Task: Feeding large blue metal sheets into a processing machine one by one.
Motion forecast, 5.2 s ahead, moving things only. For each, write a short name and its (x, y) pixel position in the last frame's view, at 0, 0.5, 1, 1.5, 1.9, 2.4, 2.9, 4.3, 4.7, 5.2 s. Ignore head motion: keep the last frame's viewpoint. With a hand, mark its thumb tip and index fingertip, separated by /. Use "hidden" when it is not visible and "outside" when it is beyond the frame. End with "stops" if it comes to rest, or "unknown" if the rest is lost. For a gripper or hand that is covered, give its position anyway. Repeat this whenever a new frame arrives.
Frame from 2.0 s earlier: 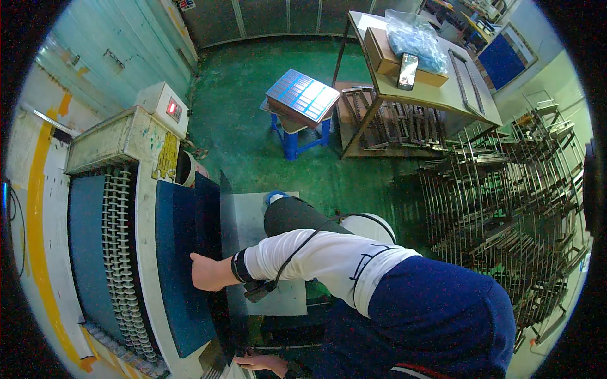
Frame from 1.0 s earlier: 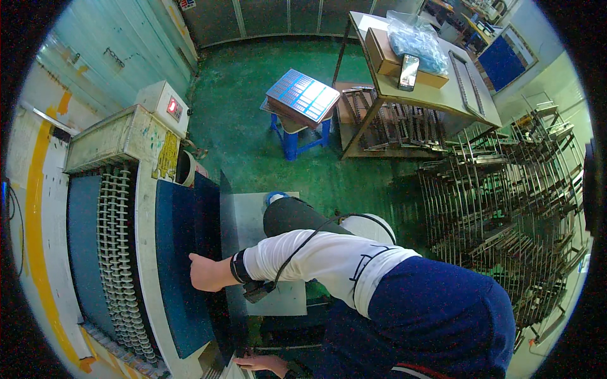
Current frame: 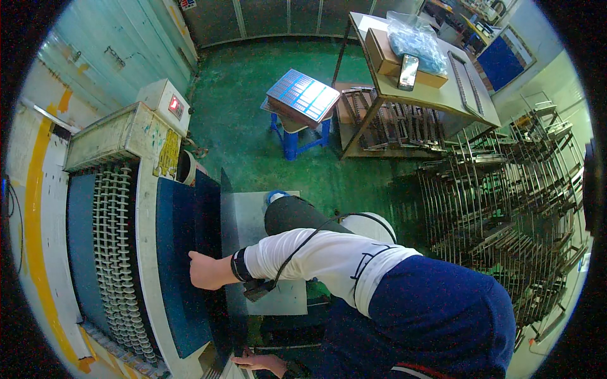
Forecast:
large blue metal sheet: (208, 254) (208, 253) (207, 253) (208, 251) (209, 250) (209, 250) (187, 286) (111, 271) (107, 267) (105, 265)
large blue metal sheet: (230, 254) (230, 253) (230, 253) (230, 252) (231, 252) (228, 253) (231, 267) (238, 273) (238, 273) (237, 279)
left hand: (238, 359)/(232, 355) (237, 357)/(232, 355) (237, 358)/(235, 354) (237, 358)/(234, 355) (236, 358)/(233, 355) (235, 359)/(232, 357) (237, 359)/(233, 358) (247, 354)/(246, 351) (245, 356)/(244, 353) (242, 357)/(242, 355)

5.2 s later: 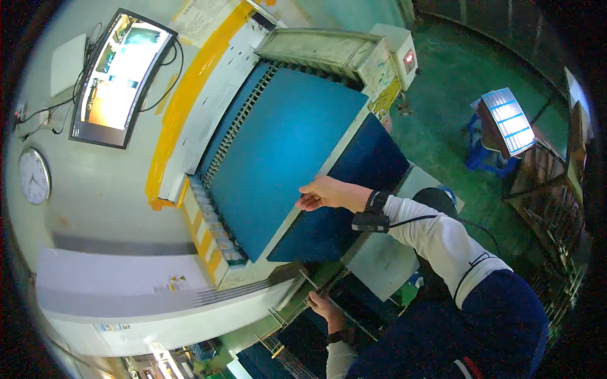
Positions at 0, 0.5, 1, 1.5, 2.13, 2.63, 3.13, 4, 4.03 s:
large blue metal sheet: (283, 153) (309, 153) stops
large blue metal sheet: (368, 233) (368, 215) (372, 206) (373, 210) stops
left hand: (312, 293)/(312, 291) (309, 287)/(298, 282) (296, 282)/(292, 276) stops
right hand: (300, 189)/(300, 196) (302, 209)/(312, 214) (360, 217)/(358, 207) (362, 218)/(362, 211) (366, 221)/(367, 216) (367, 218)/(366, 215) (364, 220)/(364, 215) stops

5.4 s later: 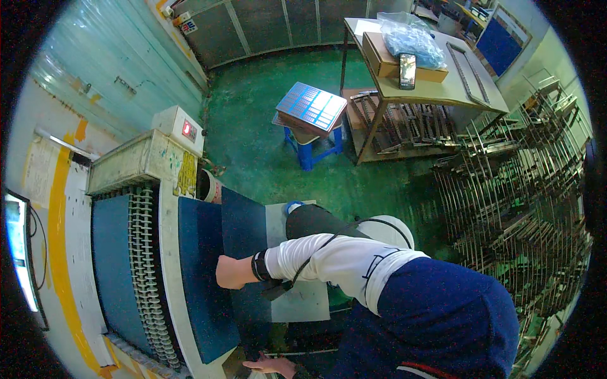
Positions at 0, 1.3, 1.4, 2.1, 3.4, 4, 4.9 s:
large blue metal sheet: (247, 267) (246, 265) (245, 266) (241, 277) (153, 298) (150, 294) (146, 286)
left hand: (245, 363)/(246, 358) (246, 360)/(248, 353) (246, 360)/(249, 352) (260, 364)/(263, 355) (299, 335)/(307, 329) (300, 339)/(309, 333) (293, 340)/(301, 333)
right hand: (238, 283)/(235, 280) (238, 284)/(234, 280) (238, 284)/(234, 280) (227, 284)/(219, 280) (197, 291)/(200, 289) (195, 297)/(199, 294) (189, 293)/(192, 290)

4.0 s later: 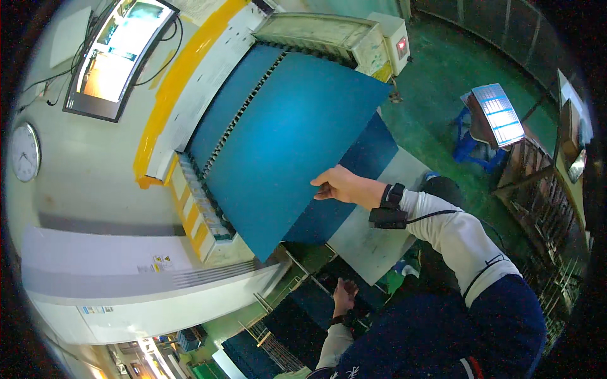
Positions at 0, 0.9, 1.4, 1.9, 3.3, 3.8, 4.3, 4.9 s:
large blue metal sheet: (289, 147) (290, 134) (285, 130) (294, 112) (296, 107) stops
large blue metal sheet: hidden hidden hidden (323, 183) (332, 177) (337, 178) (351, 185) (343, 193)
left hand: (338, 279)/(348, 281) (336, 276)/(346, 276) (296, 260)/(298, 258) (274, 239)/(267, 239) (266, 238)/(261, 241) (264, 235)/(262, 241) (270, 233)/(263, 237) (236, 262)/(235, 264)
right hand: (311, 179)/(318, 180) (308, 171)/(313, 172) (301, 175)/(304, 174) (308, 174)/(308, 171) (372, 115)/(370, 99) (372, 108)/(382, 106) (391, 114)/(398, 116) (373, 123)/(384, 121)

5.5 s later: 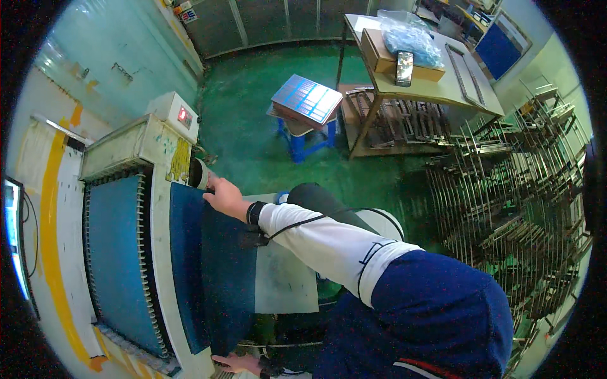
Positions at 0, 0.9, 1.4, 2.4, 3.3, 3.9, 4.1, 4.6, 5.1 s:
large blue metal sheet: (229, 267) (247, 265) stops
large blue metal sheet: (189, 261) (231, 259) stops
left hand: (215, 359)/(215, 362) (228, 358)/(225, 361) (230, 357)/(224, 359) (242, 364)/(236, 366) (238, 365)/(236, 363) (237, 361)/(236, 367) stops
right hand: (206, 196)/(213, 186) (229, 294)/(229, 284) (225, 307)/(216, 300) (226, 287)/(225, 286) stops

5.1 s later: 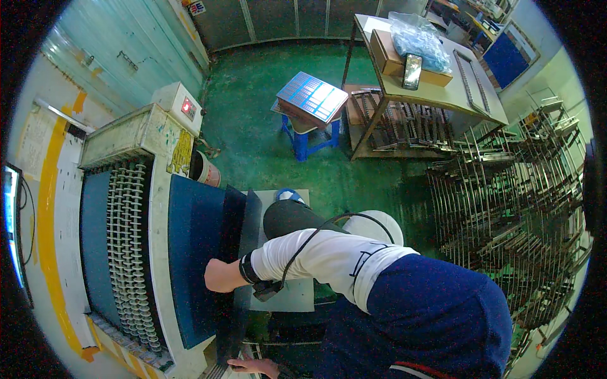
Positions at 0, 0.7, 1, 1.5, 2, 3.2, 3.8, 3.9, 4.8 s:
large blue metal sheet: (248, 262) (248, 262) (248, 262) (248, 262) (248, 261) (245, 283) stops
large blue metal sheet: (230, 259) (230, 259) (230, 259) (229, 259) (230, 258) (136, 273) (139, 263) (138, 262) (131, 261)
right hand: (224, 284)/(223, 283) (225, 285)/(223, 283) (223, 284)/(222, 283) (224, 284)/(223, 283) (222, 283)/(223, 282) (165, 268)/(161, 264) (167, 271)/(169, 272) (166, 274)/(171, 276) (156, 277)/(164, 282)

